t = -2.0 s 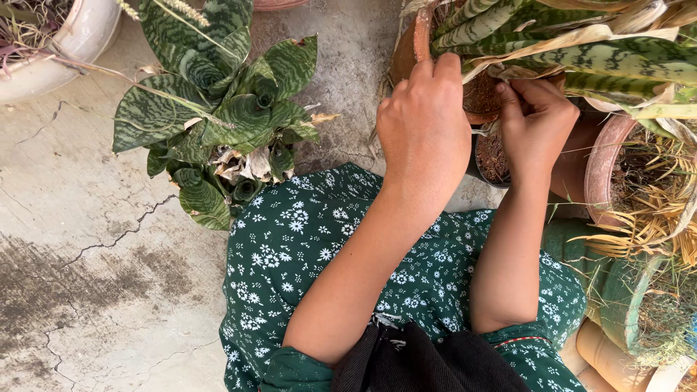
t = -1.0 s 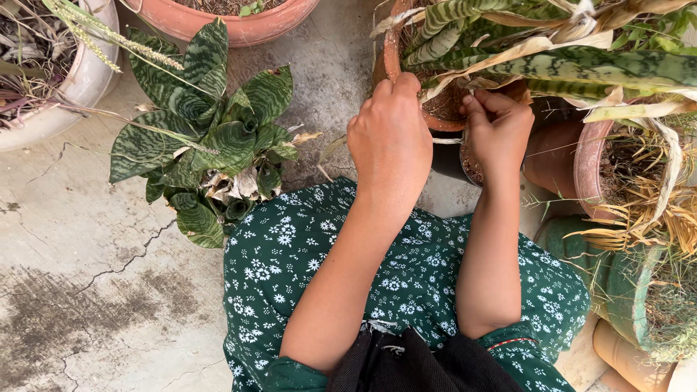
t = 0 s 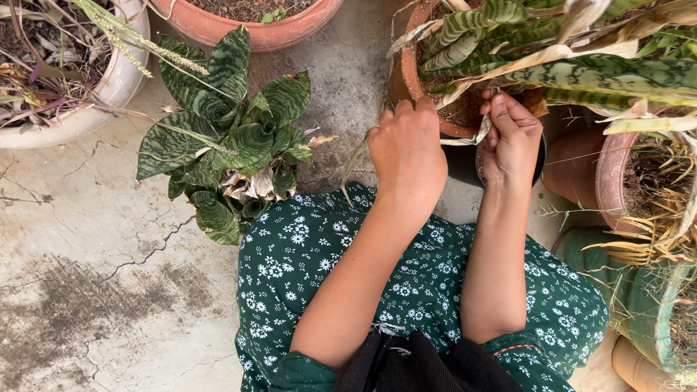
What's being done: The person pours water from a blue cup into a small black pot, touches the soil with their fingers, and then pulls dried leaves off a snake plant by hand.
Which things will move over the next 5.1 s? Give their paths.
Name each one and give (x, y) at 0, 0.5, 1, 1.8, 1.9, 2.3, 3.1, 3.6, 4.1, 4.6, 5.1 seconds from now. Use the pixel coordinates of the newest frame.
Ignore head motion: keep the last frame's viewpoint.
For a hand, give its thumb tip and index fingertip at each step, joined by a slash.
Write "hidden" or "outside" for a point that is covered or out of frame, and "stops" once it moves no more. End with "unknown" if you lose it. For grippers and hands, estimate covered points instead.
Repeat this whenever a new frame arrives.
long thin dried leaf: (464, 142) (510, 140) (489, 192) (565, 211) (560, 210) (640, 252) (582, 219) (561, 215) (568, 200) (553, 217) (557, 181)
left hand: (421, 139)/(422, 117) (434, 138)/(435, 120) (423, 138)/(428, 118) (441, 142)/(441, 124) (442, 144)/(440, 126) (441, 147)/(440, 127) (436, 150)/(433, 131) (436, 151)/(435, 133) (450, 139)/(450, 130) (460, 141)/(459, 134) (458, 147)/(455, 142)
right hand: (499, 96)/(488, 93) (561, 108)/(570, 102) (531, 167)/(530, 159) (642, 234)/(641, 227) (644, 236)/(642, 229) (677, 258)/(675, 251) (616, 226)/(617, 221) (591, 224)/(612, 223) (589, 196)/(598, 192) (572, 212)/(577, 204) (556, 209)/(561, 206)

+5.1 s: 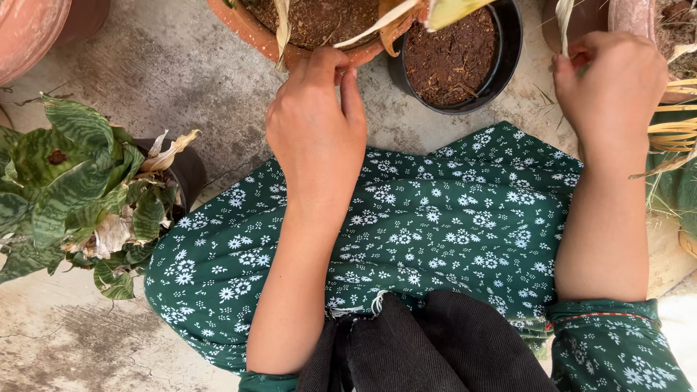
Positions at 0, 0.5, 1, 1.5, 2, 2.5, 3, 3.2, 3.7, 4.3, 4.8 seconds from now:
long thin dried leaf: (564, 24) (513, 61) (534, 60) (513, 103) hidden hidden hidden hidden hidden hidden hidden
short wooden stick: hidden hidden hidden hidden hidden hidden (485, 49) (481, 56) (460, 58) (470, 45) (469, 43)
left hand: (347, 70)/(340, 66) (353, 73)/(342, 67) (352, 77)/(339, 63) (356, 74)/(344, 66) (351, 75)/(342, 68) (356, 77)/(345, 71) stops
right hand: (570, 68)/(577, 61) (548, 17)/(541, 24) (556, 28)/(561, 11) (520, 110)/(520, 100) (510, 104)/(521, 87) (560, 45)/(549, 30) (492, 62)/(494, 50) (496, 71)/(487, 59) (486, 75)/(469, 65) (503, 69)/(488, 54) (503, 74)/(488, 62)

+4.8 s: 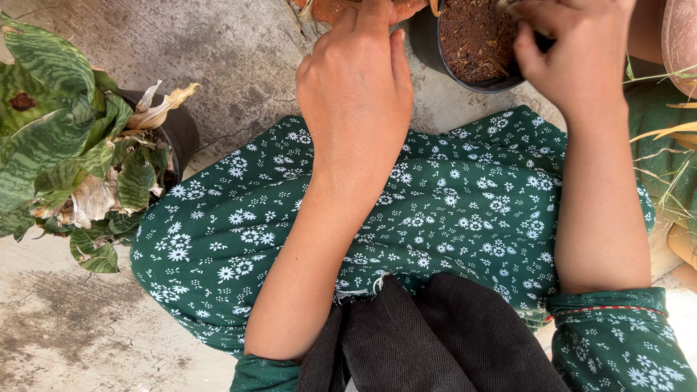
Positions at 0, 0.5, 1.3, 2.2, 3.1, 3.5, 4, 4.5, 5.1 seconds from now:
short wooden stick: (510, 7) (507, 10) (503, 15) hidden (527, 20) (528, 35) (505, 27) (497, 65) (534, 54)
right hand: (542, 47)/(528, 31) (550, 43)/(535, 25) (537, 46)/(524, 29) (542, 46)/(528, 27) (555, 56)/(539, 39) (558, 63)/(544, 50) (529, 54)/(513, 37) (511, 72)/(497, 60) (554, 68)/(546, 58)

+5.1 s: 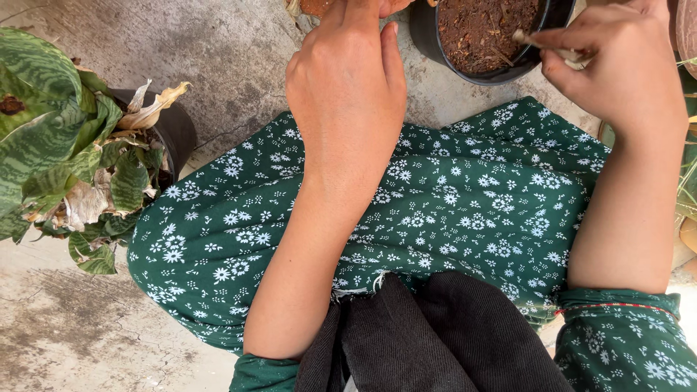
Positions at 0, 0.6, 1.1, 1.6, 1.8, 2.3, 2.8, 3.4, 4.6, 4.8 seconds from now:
left hand: (389, 28)/(378, 10) (387, 24)/(373, 8) (379, 44)/(360, 44) outside outside outside (316, 5)/outside (317, 9)/outside (310, 0)/outside outside
right hand: (560, 56)/(551, 47) (599, 11)/(606, 1) (586, 23)/outside outside outside outside outside outside (624, 10)/(641, 28) (626, 38)/(648, 62)

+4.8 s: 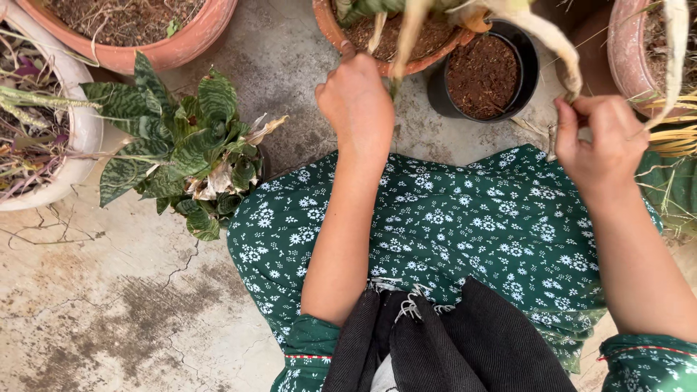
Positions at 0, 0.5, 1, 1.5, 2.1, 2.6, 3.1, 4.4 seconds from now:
thick pale dried leaf: (548, 35) (584, 18) (536, 29) (577, 15) (550, 44) (659, 36) (591, 64) (545, 61)
left hand: (364, 80)/(365, 75) (374, 63)/(367, 50) (382, 30)/(378, 11) (363, 6)/outside (348, 18)/outside (336, 18)/outside (365, 22)/(359, 1) (371, 32)/(369, 15)
right hand: (560, 100)/(575, 111) (608, 89)/(615, 94) (543, 99)/(552, 111) (593, 80)/(596, 83) (554, 123)/(565, 137) (692, 157)/(687, 145) outside/(690, 160) (543, 116)/(550, 125)

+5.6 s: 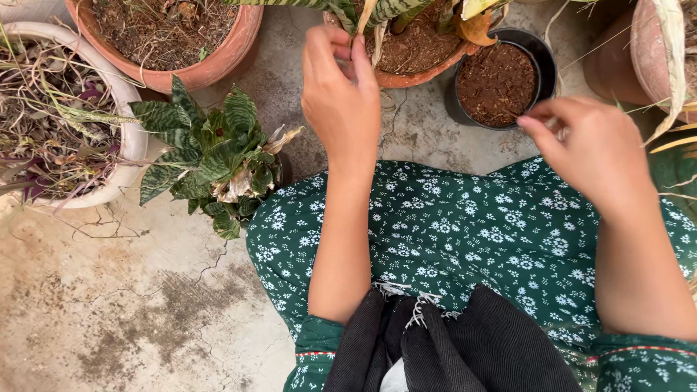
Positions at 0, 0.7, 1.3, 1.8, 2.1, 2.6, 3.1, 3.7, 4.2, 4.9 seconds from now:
twisted tan dried leaf: (378, 44) (379, 46) (386, 49) (392, 47) (408, 50) (417, 83) (530, 194) (573, 118) (594, 79) (554, 83)
left hand: (357, 48)/(346, 44) (376, 70)/(367, 70) (383, 77)/(375, 79) (387, 79)/(378, 79) (396, 79)/(384, 80) (371, 114)/(364, 107) (345, 112)/(351, 101) (364, 121)/(362, 109) (376, 126)/(370, 117) (376, 124)/(369, 115)
right hand: (522, 126)/(532, 120) (395, 31)/(401, 28) (393, 25)/(394, 19) (390, 23)/(397, 29) (400, 19)/(400, 22) (412, 27)/(416, 20) (528, 90)/(537, 87) (678, 88)/(673, 101) (594, 98)/(607, 113) (563, 121)/(569, 135)

